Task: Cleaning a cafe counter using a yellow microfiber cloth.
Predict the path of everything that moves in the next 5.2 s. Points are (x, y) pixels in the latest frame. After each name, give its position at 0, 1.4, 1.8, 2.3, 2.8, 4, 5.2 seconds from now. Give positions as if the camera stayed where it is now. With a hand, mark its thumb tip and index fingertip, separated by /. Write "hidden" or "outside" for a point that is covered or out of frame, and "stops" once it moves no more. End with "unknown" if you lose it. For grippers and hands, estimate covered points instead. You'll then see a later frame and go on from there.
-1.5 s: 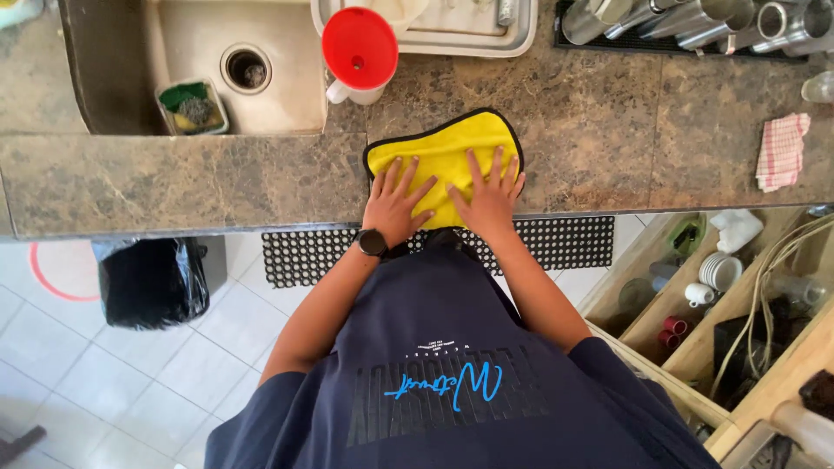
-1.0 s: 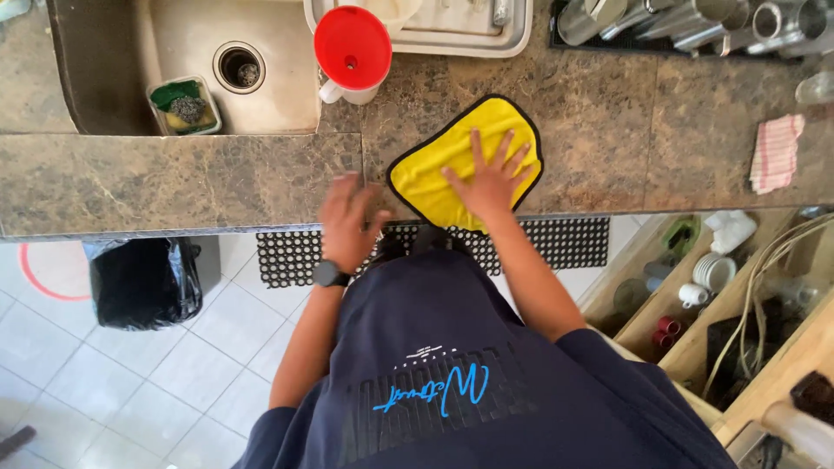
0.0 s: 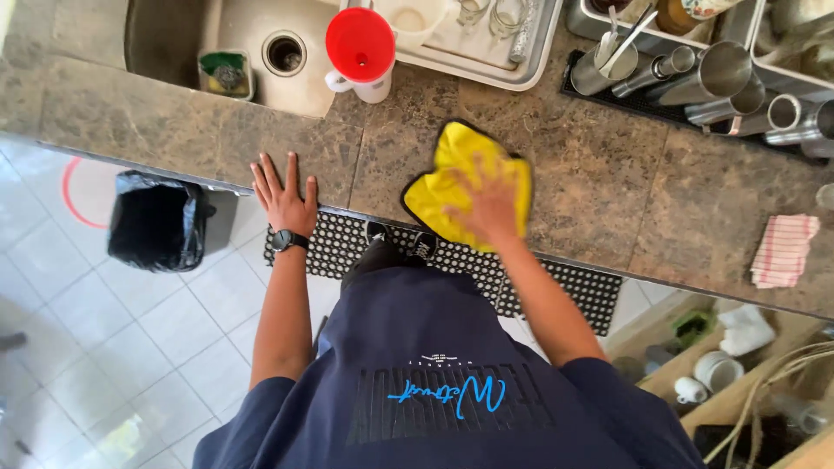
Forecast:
yellow microfiber cloth: (470, 186) (318, 154) (213, 158) (223, 156) (181, 151) (83, 104) (80, 132)
left hand: (314, 178)/(294, 154) (248, 246)/(237, 225) (218, 267)/(213, 261) (206, 251)/(201, 245) (194, 245)/(187, 240) (65, 184)/(43, 163) (39, 179)/(28, 156)
right hand: (444, 207)/(453, 165) (285, 172)/(291, 139) (186, 189)/(190, 157) (212, 191)/(195, 160) (169, 186)/(154, 160) (58, 118)/(55, 89) (74, 163)/(54, 136)

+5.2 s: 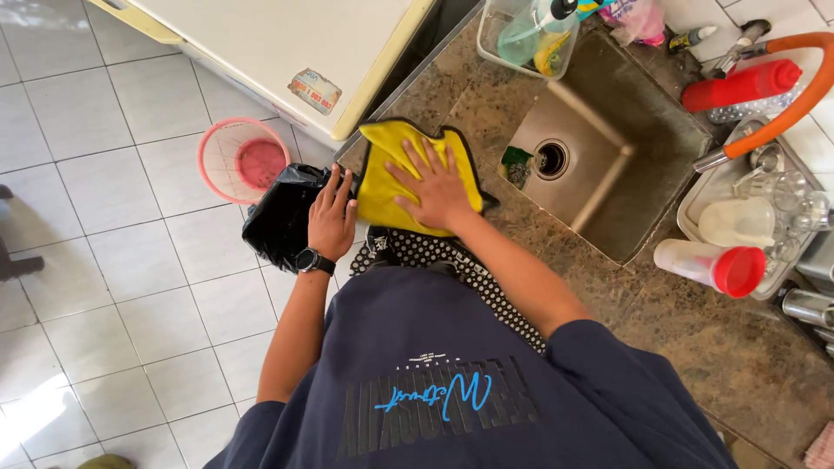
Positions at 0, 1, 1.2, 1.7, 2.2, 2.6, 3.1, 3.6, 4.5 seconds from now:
yellow microfiber cloth: (417, 176) (449, 143) (467, 138) (486, 213) (485, 228) (609, 323) (627, 335) (595, 325) (647, 331)
left hand: (354, 197)/(350, 170) (360, 180)/(366, 153) (363, 180)/(367, 158) (364, 188)/(352, 156) (369, 187)/(356, 157) (459, 254)/(452, 225) (456, 243)/(449, 220) (460, 251)/(448, 224) (457, 260)/(445, 232)
right hand: (395, 199)/(386, 165) (393, 179)/(429, 110) (421, 150)/(450, 100) (459, 227)/(465, 196) (454, 247)/(461, 216) (582, 318)/(600, 298) (594, 333)/(618, 315) (574, 326)/(585, 304) (648, 311)/(667, 308)

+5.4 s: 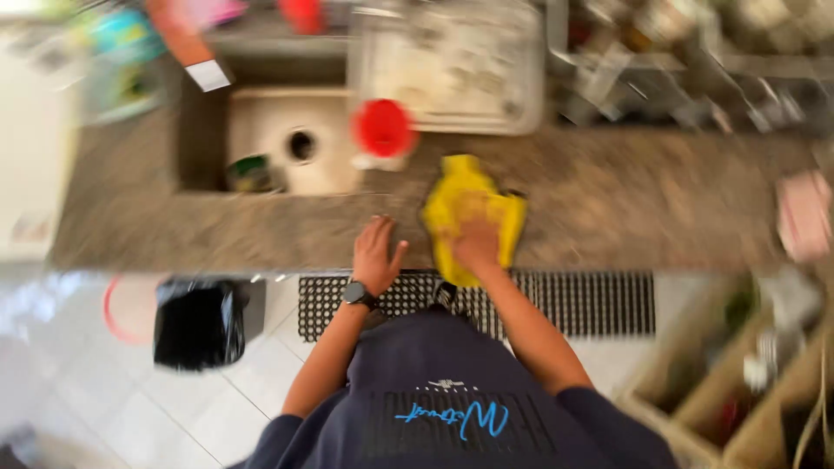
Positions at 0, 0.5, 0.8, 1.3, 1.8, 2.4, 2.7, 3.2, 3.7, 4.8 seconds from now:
yellow microfiber cloth: (470, 218) (570, 209) (527, 234) (517, 211) (594, 228) (613, 229) (647, 218) (721, 223) (682, 229) (673, 259)
left hand: (406, 244)/(395, 220) (441, 249)/(423, 221) (439, 251)/(421, 222) (438, 249)/(421, 221) (436, 252)/(421, 224) (472, 244)/(455, 222) (495, 245)/(481, 221) stops
right hand: (457, 233)/(463, 222) (536, 195)/(558, 173) (495, 246)/(503, 213) (474, 216)/(500, 186) (571, 217)/(603, 199) (594, 228)/(614, 198) (612, 216)/(637, 189) (688, 211)/(715, 194) (656, 224)/(672, 198) (646, 266)/(651, 235)

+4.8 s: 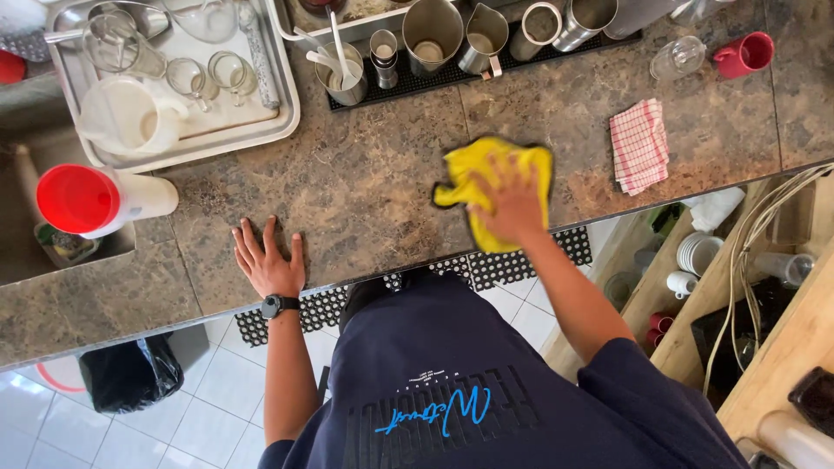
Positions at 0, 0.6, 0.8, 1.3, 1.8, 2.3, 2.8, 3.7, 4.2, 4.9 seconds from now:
yellow microfiber cloth: (499, 190) (509, 163) (509, 162) (424, 199) (459, 178) (467, 185) (459, 186) (471, 170) (412, 180) (323, 236)
left hand: (299, 236)/(274, 218) (299, 236)/(273, 216) (299, 235)/(274, 218) (300, 235)/(276, 217) (303, 236)/(277, 217) (302, 236)/(276, 217) (304, 233)/(276, 215) (298, 236)/(272, 218) (281, 244)/(253, 229) (173, 278)/(160, 284)
right hand: (473, 206)/(471, 170) (480, 182)/(487, 138) (472, 180)/(478, 136) (384, 222)/(393, 176) (419, 212)/(418, 160) (413, 224)/(425, 175) (403, 235)/(410, 180) (429, 187)/(441, 152) (384, 208)/(380, 173) (305, 277)/(298, 241)

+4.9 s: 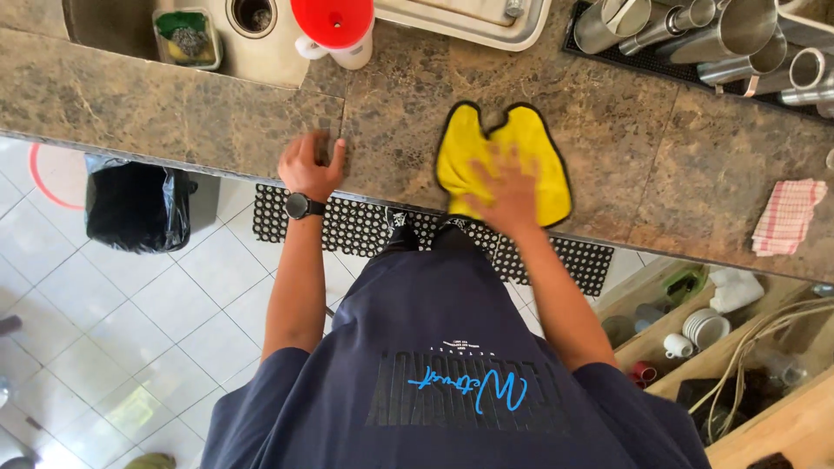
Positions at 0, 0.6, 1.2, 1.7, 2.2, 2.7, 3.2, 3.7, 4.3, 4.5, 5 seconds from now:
yellow microfiber cloth: (502, 167) (469, 160) (465, 160) (448, 159) (448, 160) (442, 136) (426, 138) (462, 115) (484, 143) (525, 164) (532, 165)
left hand: (344, 137)/(327, 137) (340, 138)/(314, 121) (336, 137)/(311, 119) (338, 141)/(311, 119) (337, 138)/(310, 118) (334, 139)/(309, 117) (333, 142)/(314, 122) (333, 138)/(310, 119) (337, 136)/(310, 117) (339, 135)/(311, 116) (343, 130)/(319, 116)
right hand: (462, 197)/(470, 160) (429, 197)/(437, 157) (420, 190)/(426, 150) (406, 209)/(412, 153) (400, 205)/(401, 154) (401, 174)/(400, 119) (372, 183)/(385, 120) (397, 151)/(425, 78) (422, 176)/(443, 116) (472, 181)/(498, 136) (476, 193)/(491, 147)

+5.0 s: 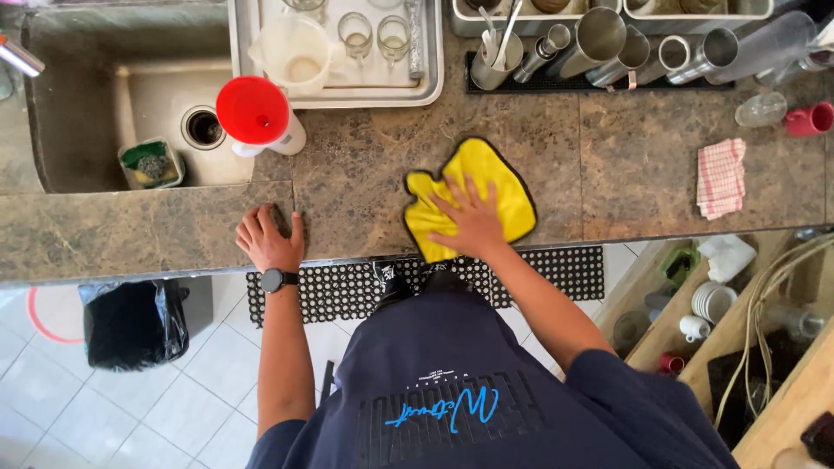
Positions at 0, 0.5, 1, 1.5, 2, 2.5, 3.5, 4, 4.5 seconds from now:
yellow microfiber cloth: (470, 201) (512, 177) (543, 162) (558, 162) (586, 169) (577, 169) (579, 197) (549, 208) (521, 217)
left hand: (297, 211)/(273, 206) (328, 212)/(297, 207) (329, 209)/(300, 200) (330, 211)/(302, 198) (331, 211)/(304, 201) (332, 212)/(305, 202) (340, 219)/(313, 204) (334, 216)/(310, 203) (331, 217)/(304, 202)
right hand: (428, 237)/(431, 194) (463, 202)/(475, 158) (494, 168)/(515, 130) (509, 176)/(524, 135) (538, 171)/(560, 135) (534, 184)/(543, 145) (540, 213)/(548, 176) (516, 229)/(522, 191) (481, 250)/(481, 210)

